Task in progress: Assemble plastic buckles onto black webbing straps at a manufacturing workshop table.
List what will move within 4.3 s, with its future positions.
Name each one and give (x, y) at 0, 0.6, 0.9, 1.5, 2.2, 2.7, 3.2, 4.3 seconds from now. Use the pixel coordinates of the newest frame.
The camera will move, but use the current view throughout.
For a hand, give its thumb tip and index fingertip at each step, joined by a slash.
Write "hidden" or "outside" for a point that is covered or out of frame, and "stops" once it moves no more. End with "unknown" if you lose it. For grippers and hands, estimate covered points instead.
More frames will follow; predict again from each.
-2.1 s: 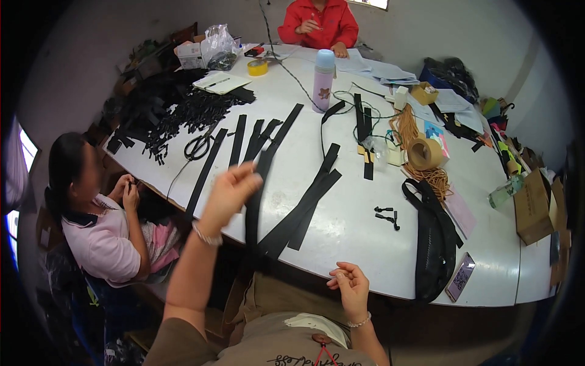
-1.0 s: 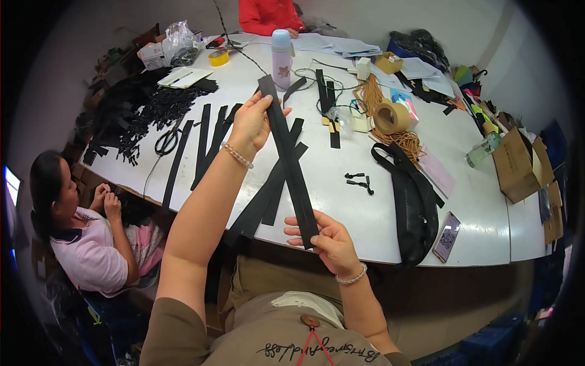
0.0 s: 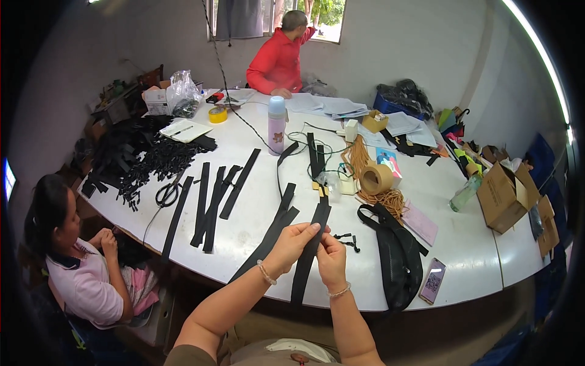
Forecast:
black zipper strap: (308, 253) (303, 264) (294, 260) (299, 264) (300, 268) (297, 264) (303, 264) (304, 247)
small black slider with pull tab: hidden hidden hidden hidden hidden (300, 261) (304, 267) (307, 277)
left hand: (317, 227)/(325, 230) (307, 234)/(313, 239) (294, 224)/(301, 227) (302, 238)/(313, 249) (301, 239)/(311, 250) (292, 219)/(302, 227) (299, 241)/(316, 250) (292, 260)/(298, 264)
right hand: (315, 241)/(309, 237) (307, 248)/(302, 246) (299, 258)/(294, 257) (303, 255)/(297, 256) (302, 257)/(298, 256) (301, 265)/(295, 266) (305, 273)/(300, 273) (307, 284)/(304, 282)

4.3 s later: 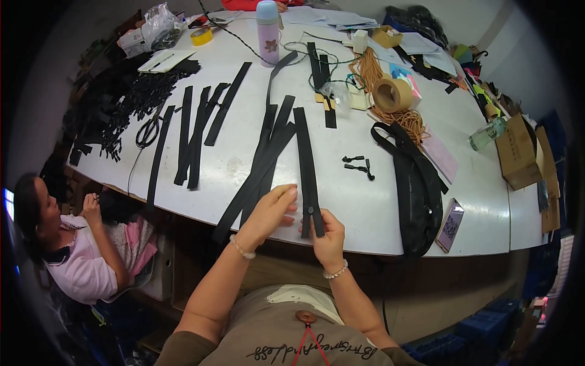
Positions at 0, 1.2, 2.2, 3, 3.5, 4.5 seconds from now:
black zipper strap: (306, 172) (297, 165) (297, 164) (296, 162) (296, 167) (291, 156)
small black slider with pull tab: (311, 210) hidden hidden (310, 216) (308, 223) (291, 279)
left hand: (291, 189)/(299, 193) (302, 189)/(304, 206) (301, 187)/(306, 200) (295, 222)/(301, 224) (287, 199)/(299, 201) (308, 193)/(312, 198)
right hand: (310, 219)/(307, 217) (310, 224)/(303, 220) (310, 225)/(303, 221) (311, 224)/(306, 220) (309, 228)/(304, 225) (298, 275)/(293, 274)

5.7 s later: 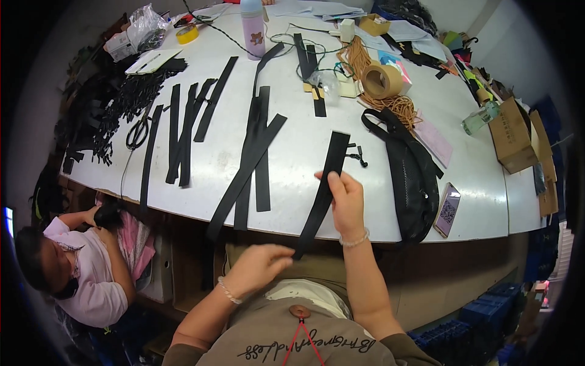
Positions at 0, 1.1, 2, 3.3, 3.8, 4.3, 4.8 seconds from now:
black zipper strap: (324, 195) (307, 251) (317, 244) (319, 233) (320, 228) (321, 226) (319, 221)
left hand: (292, 259)/(293, 254) (311, 226)/(314, 225) (313, 218)/(319, 219) (315, 227)/(319, 222) (317, 220)/(318, 217) (313, 214)/(314, 210) (314, 210)/(315, 206)
right hand: (331, 176)/(318, 178) (322, 225)/(324, 225) (327, 221)/(329, 221) (328, 221)/(329, 219) (327, 214)/(329, 214) (321, 211)/(321, 211) (321, 208)/(321, 207)

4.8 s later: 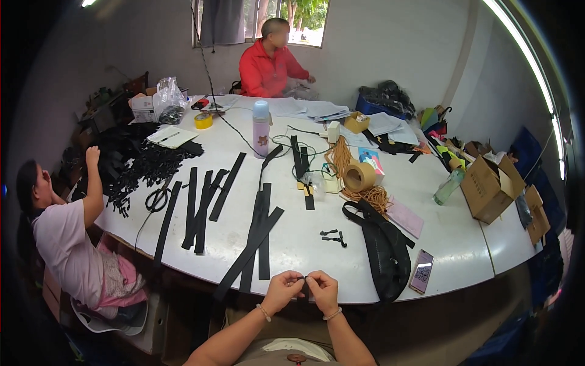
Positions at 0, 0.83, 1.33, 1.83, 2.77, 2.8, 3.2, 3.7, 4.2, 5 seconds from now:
right hand: (308, 281)/(308, 280) (308, 284)/(308, 284) (308, 284)/(308, 284) (308, 284)/(308, 283) (317, 281)/(318, 271) (318, 279)/(319, 270) (323, 274)/(320, 269) (316, 273)/(315, 269) (309, 277)/(312, 273) (322, 274)/(322, 265)

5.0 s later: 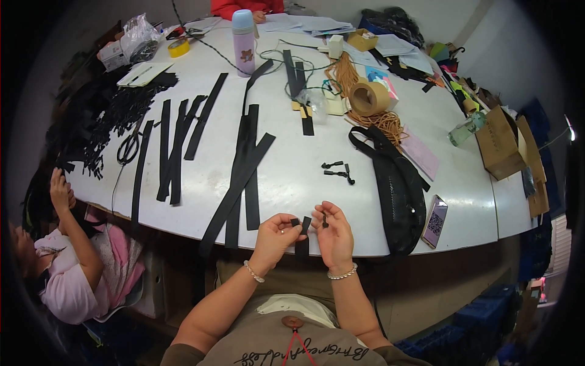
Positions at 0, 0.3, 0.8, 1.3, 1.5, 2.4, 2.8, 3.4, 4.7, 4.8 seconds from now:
small black slider with pull tab: (324, 220) (334, 214) (332, 209) (327, 207) (329, 206) (321, 211) (313, 212) (310, 219) stops
right hand: (326, 218)/(326, 206) (331, 216)/(330, 200) (332, 212)/(328, 209) (331, 212)/(323, 208) (333, 211)/(325, 206) (324, 211)/(321, 199) (317, 212)/(314, 205) (316, 218)/(308, 212) (316, 224)/(311, 219) (315, 224)/(311, 219)

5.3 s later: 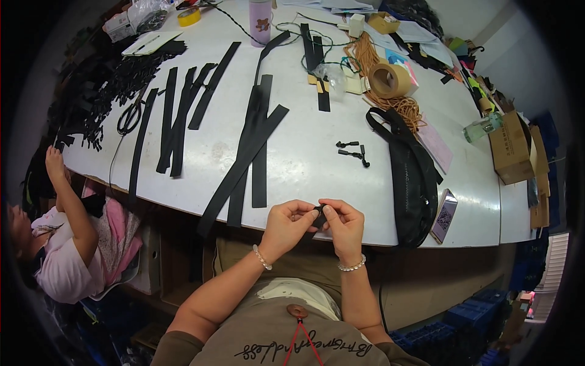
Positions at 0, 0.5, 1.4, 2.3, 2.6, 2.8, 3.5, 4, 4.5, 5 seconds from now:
black zipper strap: (316, 223) (315, 220) (318, 221) (317, 222) (317, 225) (315, 226) (315, 228) (318, 229) (327, 234) (330, 229)
left hand: (316, 214)/(316, 212) (313, 210)/(314, 208) (317, 214)/(315, 213) (315, 214)/(315, 214) (316, 213)/(317, 213) (315, 215)/(315, 214) (314, 214)/(314, 215) (317, 217)/(316, 218) (321, 222)/(320, 219) (324, 223)/(322, 217)
right hand: (325, 210)/(320, 204) (325, 207)/(324, 202) (328, 208)/(325, 199) (326, 210)/(323, 205) (326, 210)/(324, 204) (326, 208)/(324, 204) (322, 214)/(321, 210) (326, 213)/(325, 207) (332, 216)/(329, 208) (336, 217)/(337, 208)

